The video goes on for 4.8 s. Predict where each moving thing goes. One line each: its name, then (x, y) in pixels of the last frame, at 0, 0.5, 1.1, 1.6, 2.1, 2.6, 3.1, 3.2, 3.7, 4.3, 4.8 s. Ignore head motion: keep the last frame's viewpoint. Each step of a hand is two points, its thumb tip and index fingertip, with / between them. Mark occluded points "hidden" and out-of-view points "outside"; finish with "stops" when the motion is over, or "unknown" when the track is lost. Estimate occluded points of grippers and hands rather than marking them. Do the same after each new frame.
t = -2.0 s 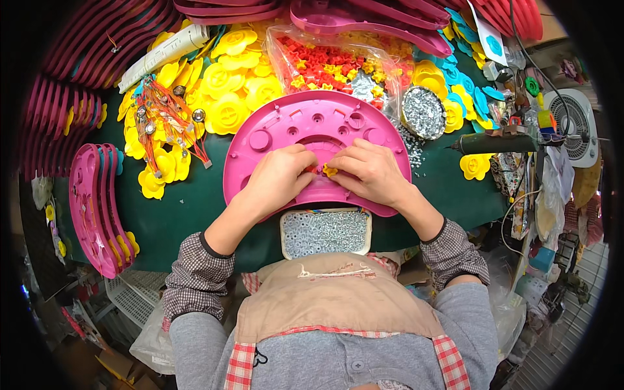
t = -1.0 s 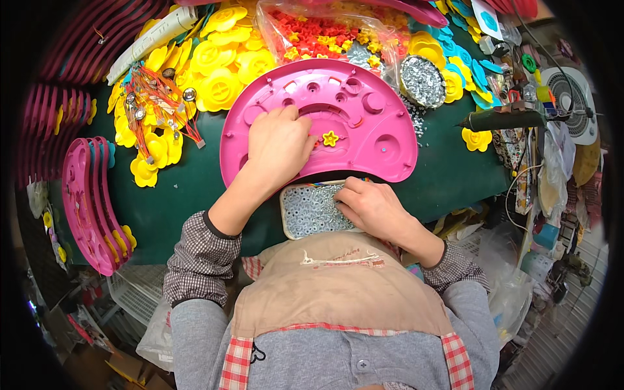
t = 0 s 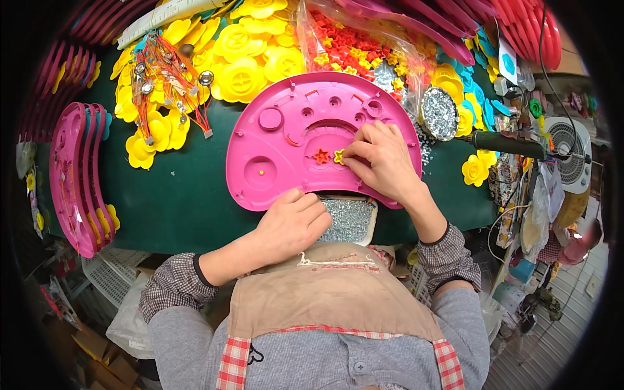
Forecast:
dark green electric screwdriver: (508, 145) (508, 145) (503, 194) (498, 206) (500, 213) (509, 218) (505, 222) (503, 222) (501, 214) (507, 212) (510, 213)
left hand: (316, 229)/(317, 224) (316, 214)/(316, 210) (297, 171)/(298, 169) (307, 161)/(307, 155) (309, 160)/(308, 154) (308, 157)/(306, 152) (310, 155)/(310, 151) (312, 156)/(313, 153) (306, 158)/(308, 154) (305, 154)/(306, 148) (308, 156)/(308, 147)
right hand: (349, 161)/(352, 157) (410, 140)/(416, 131) (481, 187)/(493, 164) (477, 188)/(494, 177) (476, 204)/(498, 190) (479, 216)/(498, 201) (469, 223)/(489, 206) (467, 221)/(488, 204) (462, 219)/(485, 201) stops

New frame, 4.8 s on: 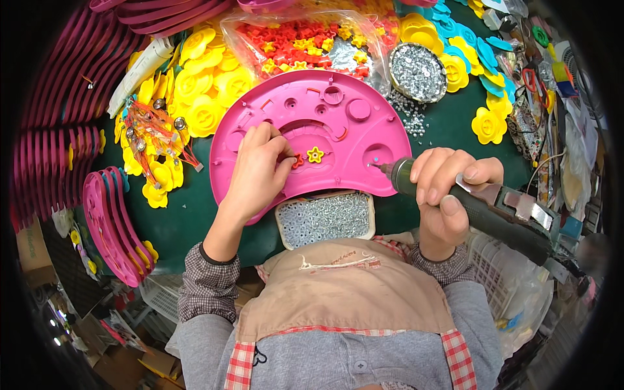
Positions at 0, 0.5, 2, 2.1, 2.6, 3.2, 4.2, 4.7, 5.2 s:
dark green electric screwdriver: (475, 205) (466, 216) (484, 174) (514, 191) (505, 164) (482, 215) (309, 184) (270, 169) (269, 185)
left hand: (289, 162)/(286, 154) (350, 183)/(349, 175) (355, 192)/(350, 183) (357, 188)/(352, 179) (365, 178)/(362, 168) (372, 180)/(369, 165) (340, 220)/(335, 216) (349, 227)/(338, 222) (263, 204)/(249, 193)
right hand: (440, 203)/(470, 170) (445, 223)/(477, 184) (439, 163)/(465, 145) (484, 160)/(513, 146) (471, 140)/(491, 128) (470, 210)/(500, 174) (266, 184)/(277, 146) (237, 179)/(237, 151) (240, 200)/(237, 155)

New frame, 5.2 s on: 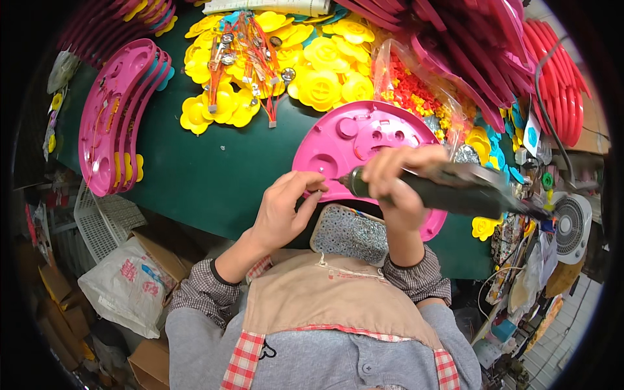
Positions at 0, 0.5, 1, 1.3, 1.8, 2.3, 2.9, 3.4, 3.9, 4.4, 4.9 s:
dark green electric screwdriver: (431, 189) (455, 217) (462, 217) (463, 223) (467, 230) (470, 238) (481, 240) (468, 221) (471, 257) (477, 269) (482, 264)
circuit board with wires: hidden hidden hidden (180, 26) hidden outside (382, 179) stops
left hand: (320, 195)/(321, 179) (339, 202)/(341, 191) (208, 57)/(200, 57) (183, 37)/(185, 36) unknown
right hand: (386, 184)/(414, 154) (436, 222)/(457, 187) (443, 204)/(463, 184) (444, 210)/(465, 191) (449, 218)/(469, 201) (454, 223)/(474, 211) (459, 219)/(479, 211) (443, 198)/(466, 193) (445, 246)/(467, 233) (459, 274)/(479, 255) (471, 273)/(489, 250)

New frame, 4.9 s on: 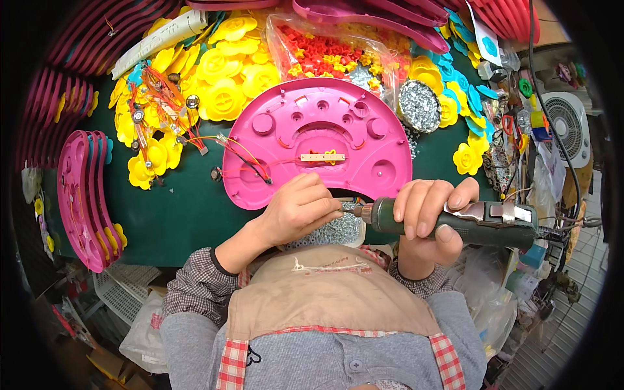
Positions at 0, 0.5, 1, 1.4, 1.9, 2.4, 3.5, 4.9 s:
dark green electric screwdriver: (452, 221) (423, 185) (405, 162) (415, 153) (425, 200) (380, 149) (449, 191) (497, 178)
circuit board with wires: (323, 158) (320, 158) (317, 155) (317, 156) (320, 157) (311, 158) hidden (332, 175)
left hand: (336, 216)/(336, 206) (305, 165)/(302, 160) (306, 161)/(303, 155) (309, 162)/(303, 157) (323, 193)/(316, 182) (328, 209)/(317, 171) (337, 196)/(354, 188) (373, 139)/(378, 124)
right hand: (439, 237)/(457, 201) (365, 169)/(400, 148) (355, 148)/(378, 128) (373, 142)/(387, 115) (389, 206)/(416, 168) (324, 145)/(345, 119) (416, 176)/(436, 160) (487, 162)/(508, 140)

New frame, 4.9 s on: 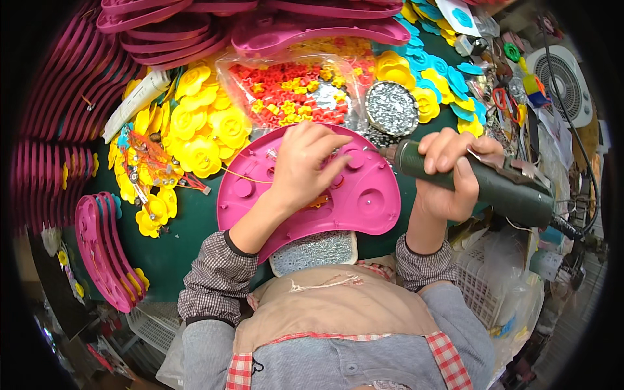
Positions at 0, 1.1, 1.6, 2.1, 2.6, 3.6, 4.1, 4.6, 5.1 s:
dark green electric screwdriver: (473, 182) (511, 195) (515, 195) (447, 160) (426, 155) (401, 137) (411, 165) (369, 148) (336, 143)
left hand: (345, 158)/(345, 142) (353, 168)/(355, 156) (383, 118)/(381, 108) (382, 115)/(379, 111) (390, 109)/(386, 104) (336, 165)/(332, 149) (341, 176)/(334, 160) (332, 174)/(317, 151) (333, 172)/(319, 150)
right hand: (460, 165)/(480, 134) (448, 179)/(470, 153) (450, 162)/(476, 148) (394, 137)/(411, 115) (385, 131)/(401, 110) (392, 132)/(409, 108) (426, 183)/(448, 148) (366, 140)/(382, 115) (358, 128)/(377, 102)

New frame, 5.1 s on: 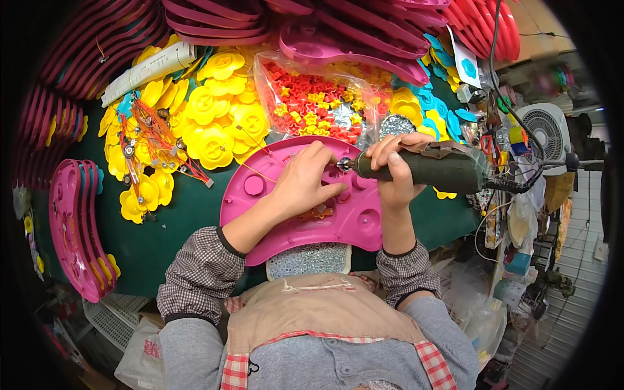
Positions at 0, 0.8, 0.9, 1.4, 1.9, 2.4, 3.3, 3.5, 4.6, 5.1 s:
dark green electric screwdriver: (422, 167) (476, 221) (476, 211) (457, 173) stops
left hand: (339, 188)/(331, 165) (406, 376)/(428, 372) outside/(433, 388) outside/(432, 386) (287, 226)/(316, 211) (308, 179)/(310, 167) (291, 203)/(287, 199) (291, 201)/(288, 199) (281, 189)/(281, 180) (263, 204)/(264, 197)
right hand: (388, 154)/(408, 136) (459, 168)/(472, 151) (463, 166)/(477, 154) (489, 190)/(521, 205) (306, 162)/(294, 156) (317, 178)/(312, 165) (324, 173)/(316, 166) (303, 182)/(289, 175) (311, 178)/(291, 167) (314, 174)/(310, 167)

